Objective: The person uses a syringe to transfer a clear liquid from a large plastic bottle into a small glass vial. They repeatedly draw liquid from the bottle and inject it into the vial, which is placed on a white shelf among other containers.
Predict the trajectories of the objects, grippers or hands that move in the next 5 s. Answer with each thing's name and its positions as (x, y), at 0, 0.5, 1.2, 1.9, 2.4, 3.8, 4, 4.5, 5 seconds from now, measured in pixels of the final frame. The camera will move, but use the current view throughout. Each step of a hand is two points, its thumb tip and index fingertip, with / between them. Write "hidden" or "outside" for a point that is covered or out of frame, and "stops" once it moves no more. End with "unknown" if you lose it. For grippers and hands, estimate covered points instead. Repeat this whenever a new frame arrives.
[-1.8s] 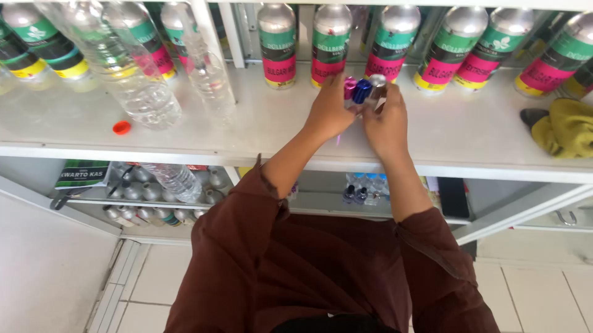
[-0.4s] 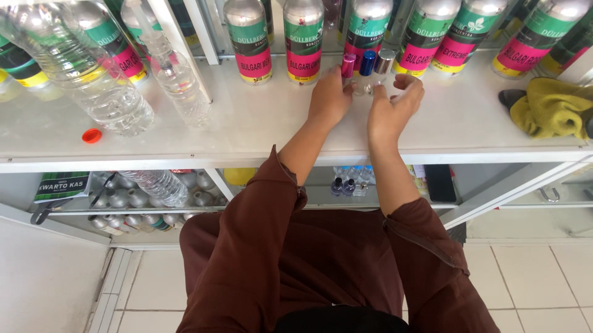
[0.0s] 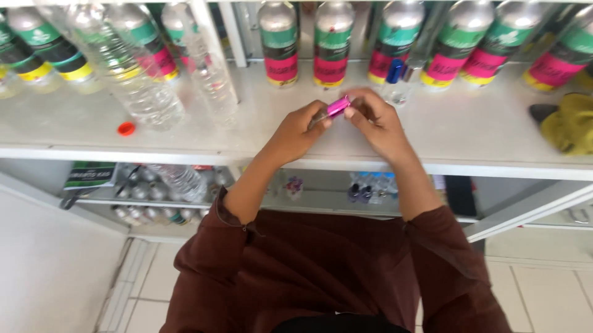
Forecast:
small clear glass vial: (320, 117) (315, 123) (304, 116) (322, 139) (319, 140) (317, 177) (318, 167) (313, 111) (313, 106)
pink metallic cap: (338, 106) (330, 116) (344, 115) stops
silver spray pump: hidden hidden (322, 107) (335, 137) (331, 139) (341, 173) (347, 166) (387, 113) (373, 112)
left hand: (330, 124)/(327, 115) (322, 132)/(317, 115) (312, 124)/(299, 109) (325, 144)/(327, 131) (324, 142)/(325, 144) (323, 187)/(319, 173) (320, 176)/(314, 159) (320, 122)/(310, 101) (319, 119)/(312, 100)
right hand: (351, 107)/(352, 86) (333, 114)/(330, 108) (342, 109)/(353, 104) (340, 117)/(347, 137) (333, 129)/(340, 139) (322, 206)/(329, 137) (341, 175)/(342, 159) (385, 112)/(396, 106) (366, 116)/(376, 109)

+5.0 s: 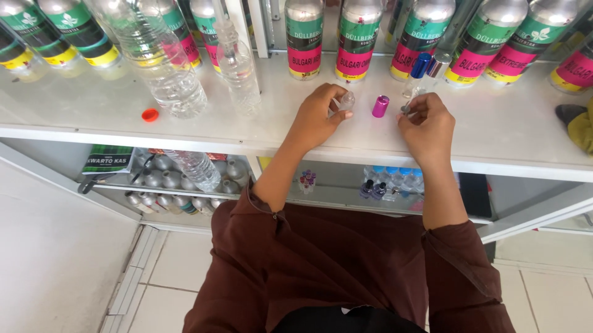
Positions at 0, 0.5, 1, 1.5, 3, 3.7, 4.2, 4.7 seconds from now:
slim clear plastic bottle: (240, 76) (240, 76) (240, 76) (240, 76) (227, 78) (236, 74) (241, 70) (243, 74)
clear plastic syringe: (223, 25) (223, 25) hidden hidden (205, 24) (208, 23) (219, 28) (219, 25)
left hand: (350, 116)/(344, 96) (348, 123)/(340, 98) (210, 13)/outside (206, 17)/outside (222, 10)/(217, 8) (229, 16)/(213, 5) (230, 16)/(231, 18) (228, 15)/(235, 21)
right hand: (398, 114)/(410, 107) (393, 122)/(421, 99) (406, 103)/(442, 91) (412, 107)/(438, 99) (413, 105)/(422, 106) (423, 103)/(450, 86) (427, 107)/(469, 67) (418, 105)/(464, 64)

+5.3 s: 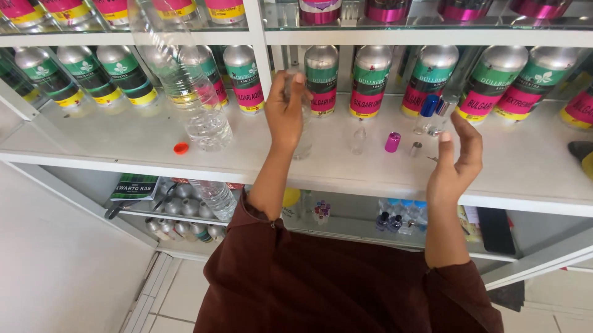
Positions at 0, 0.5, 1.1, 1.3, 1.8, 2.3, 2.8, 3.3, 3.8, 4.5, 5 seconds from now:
slim clear plastic bottle: (301, 122) (315, 130) (307, 109) (311, 109) (311, 109) (312, 109) (312, 109) (312, 111) (312, 112) (312, 112) (315, 116)
clear plastic syringe: (291, 81) (309, 83) (306, 91) (308, 95) (310, 91) (309, 86) (310, 87) (310, 75) (308, 89) (309, 72) (312, 82)
left hand: (300, 76)/(302, 79) (322, 84)/(316, 81) (320, 90)/(311, 79) (322, 93)/(309, 79) (322, 97)/(309, 80) (326, 97)/(311, 82) (325, 96)/(311, 82) (322, 97)/(309, 75) (322, 92)/(312, 83) (329, 103)/(300, 86) (331, 109)/(299, 86)
right hand: (435, 135)/(454, 117) (309, 89)/(317, 73) (305, 87)/(308, 80) (307, 85)/(310, 81) (309, 81)/(317, 82) (309, 74)/(321, 75) (303, 80)/(311, 80) (306, 68)/(313, 77) (307, 67)/(312, 71) (320, 43)/(307, 52) (320, 61)/(310, 77)

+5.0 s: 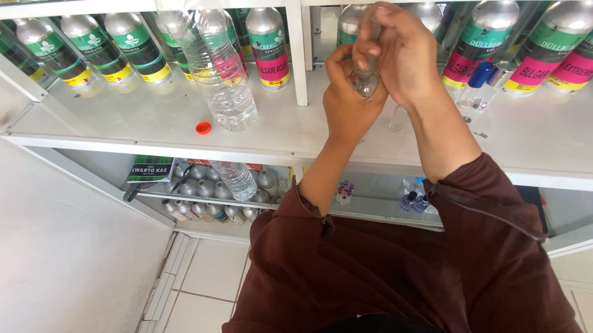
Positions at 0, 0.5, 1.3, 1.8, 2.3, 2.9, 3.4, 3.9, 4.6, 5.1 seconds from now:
clear plastic syringe: (372, 42) (371, 48) (371, 44) (371, 39) (371, 43) (363, 58) (362, 58) (366, 49) (368, 48) (365, 53)
left hand: (384, 76)/(348, 49) (393, 91)/(353, 50) (393, 89)/(351, 50) (394, 86)/(354, 51) (396, 88)/(358, 53) stops
right hand: (387, 13)/(371, 34) (385, 17)/(365, 31) (377, 10)/(360, 20) (382, 8)/(366, 25) (382, 12)/(361, 30) (373, 11)/(360, 27) (372, 8)/(360, 30) (378, 2)/(357, 20) (377, 2)/(357, 21) (374, 5)/(354, 30)

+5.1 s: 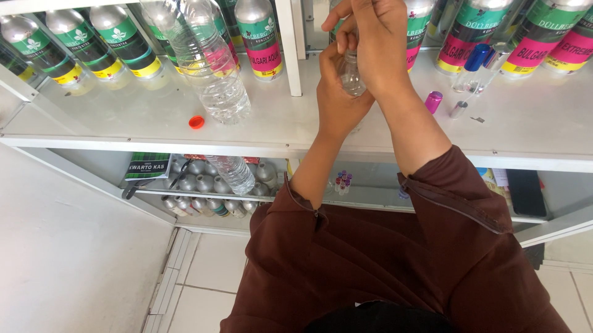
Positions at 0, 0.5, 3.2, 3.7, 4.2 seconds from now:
clear plastic syringe: (354, 39) (356, 35) hidden (361, 22) (367, 30)
left hand: (387, 78)/(345, 43) (385, 78)/(344, 42) (384, 87)/(358, 60) stops

